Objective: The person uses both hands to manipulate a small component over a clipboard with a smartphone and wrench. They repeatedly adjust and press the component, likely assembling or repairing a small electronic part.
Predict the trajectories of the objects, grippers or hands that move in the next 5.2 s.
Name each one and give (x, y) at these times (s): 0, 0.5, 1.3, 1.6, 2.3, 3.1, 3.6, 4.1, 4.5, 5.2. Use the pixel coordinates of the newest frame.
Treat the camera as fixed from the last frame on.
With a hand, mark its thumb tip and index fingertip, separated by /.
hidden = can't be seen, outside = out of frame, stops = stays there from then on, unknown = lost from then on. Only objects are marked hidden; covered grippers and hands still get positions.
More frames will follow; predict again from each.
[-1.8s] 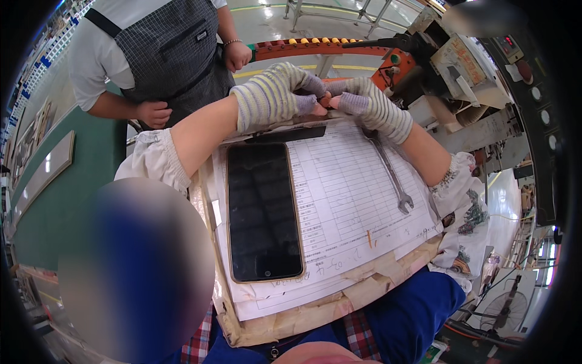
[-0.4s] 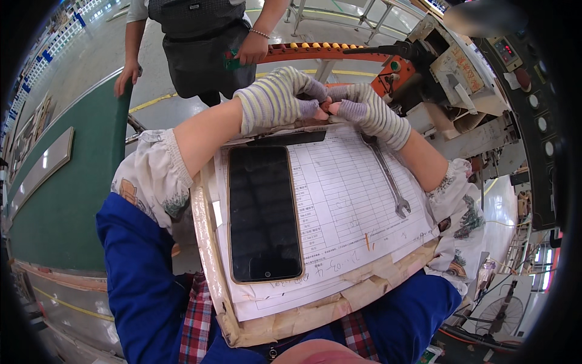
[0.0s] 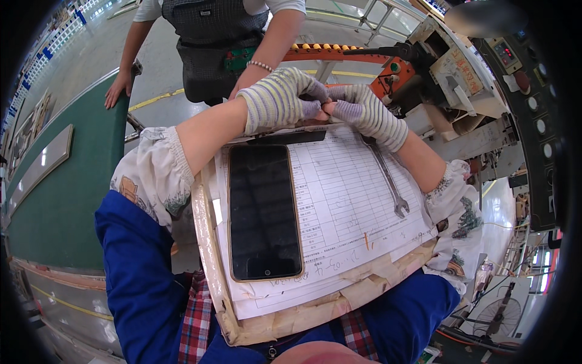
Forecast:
small orange-brown component: (326, 107) (331, 93) (330, 96) (331, 97) (327, 94) (322, 90) (323, 91) (319, 85) stops
left hand: (316, 111)/(320, 104) (314, 103)/(320, 95) (311, 105)/(315, 91) (309, 103)/(316, 94) (313, 93)/(319, 85) (317, 90)/(317, 82) (310, 91)/(313, 82) (309, 86)/(315, 77) (310, 87)/(312, 81) (311, 84)/(311, 82)
right hand: (326, 110)/(315, 103) (342, 89)/(330, 79) (342, 88)/(332, 87) (342, 83)/(330, 89) (331, 86)/(323, 81) (324, 105)/(318, 95) (321, 105)/(330, 96) (326, 94)/(317, 90) (325, 94)/(316, 95) (325, 93)/(316, 97)

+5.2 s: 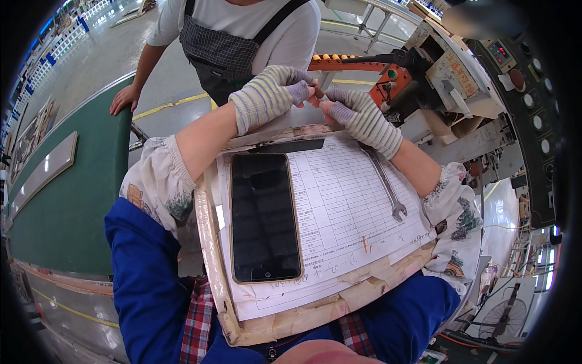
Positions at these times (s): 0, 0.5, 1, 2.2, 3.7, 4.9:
right hand: (324, 103)/(316, 107) (324, 105)/(317, 106) (325, 107)/(317, 103) (322, 108)/(319, 103) (321, 109)/(318, 98) (323, 109)/(325, 97)

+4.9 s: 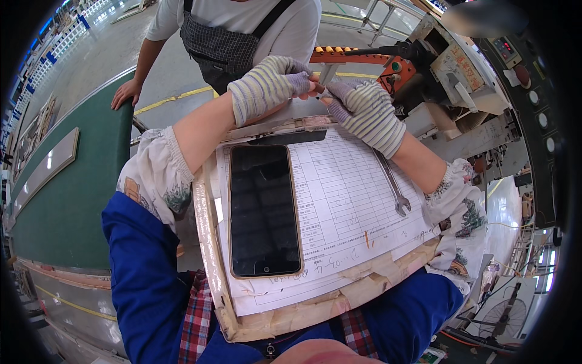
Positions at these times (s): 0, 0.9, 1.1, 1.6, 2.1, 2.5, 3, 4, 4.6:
left hand: (310, 86)/(310, 81) (310, 89)/(311, 80) (310, 90)/(311, 81) (306, 79)/(307, 79) (309, 82)/(305, 82) (315, 88)/(313, 82) (312, 90)/(315, 84) (321, 96)/(325, 91) (320, 81)/(317, 90)
right hand: (325, 100)/(327, 88) (337, 99)/(337, 89) (337, 98)/(339, 89) (336, 94)/(338, 88) (326, 99)/(331, 88) (328, 96)/(328, 89) (332, 85)/(328, 82) (326, 106)/(323, 91) (326, 101)/(326, 90)

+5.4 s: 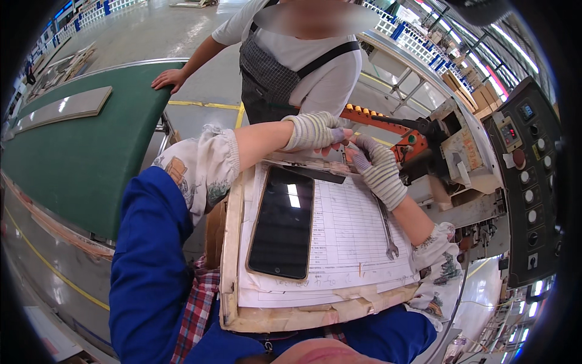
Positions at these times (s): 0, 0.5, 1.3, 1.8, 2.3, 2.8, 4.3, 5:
left hand: (351, 137)/(342, 148) (355, 140)/(338, 149) (350, 153)/(336, 155) (347, 156)/(336, 158) (344, 159)/(336, 155) (340, 165)/(339, 158) (343, 155)/(341, 151) (350, 153)/(341, 155)
right hand: (351, 152)/(350, 136) (357, 156)/(354, 141) (349, 161)/(346, 150) (349, 161)/(345, 149) (350, 160)/(347, 149) (352, 163)/(348, 153) (360, 151)/(358, 141) (352, 160)/(349, 144)

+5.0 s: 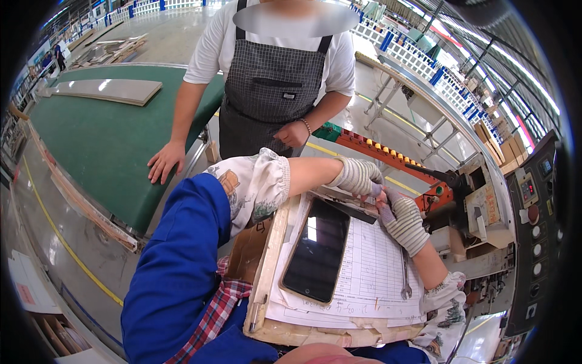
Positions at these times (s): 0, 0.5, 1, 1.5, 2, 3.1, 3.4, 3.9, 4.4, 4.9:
left hand: (384, 197)/(375, 197) (386, 190)/(373, 193) (387, 188)/(372, 195) (387, 186)/(374, 194) (386, 186)/(373, 190) (385, 181)/(377, 182) (387, 181)/(378, 183) (390, 185)/(376, 185) (390, 173)/(379, 182) (385, 172)/(381, 185)

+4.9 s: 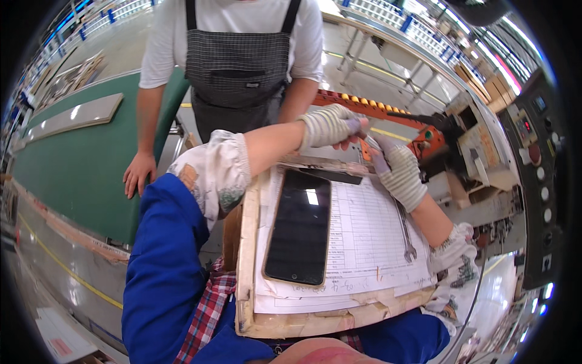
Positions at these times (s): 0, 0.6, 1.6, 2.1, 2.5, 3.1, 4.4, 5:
right hand: (378, 153)/(378, 140) (377, 153)/(378, 144) (377, 153)/(378, 158) (376, 154)/(377, 156) (377, 155)/(377, 151) (377, 156)/(377, 147) (373, 157)/(380, 155) (375, 155)/(376, 148)

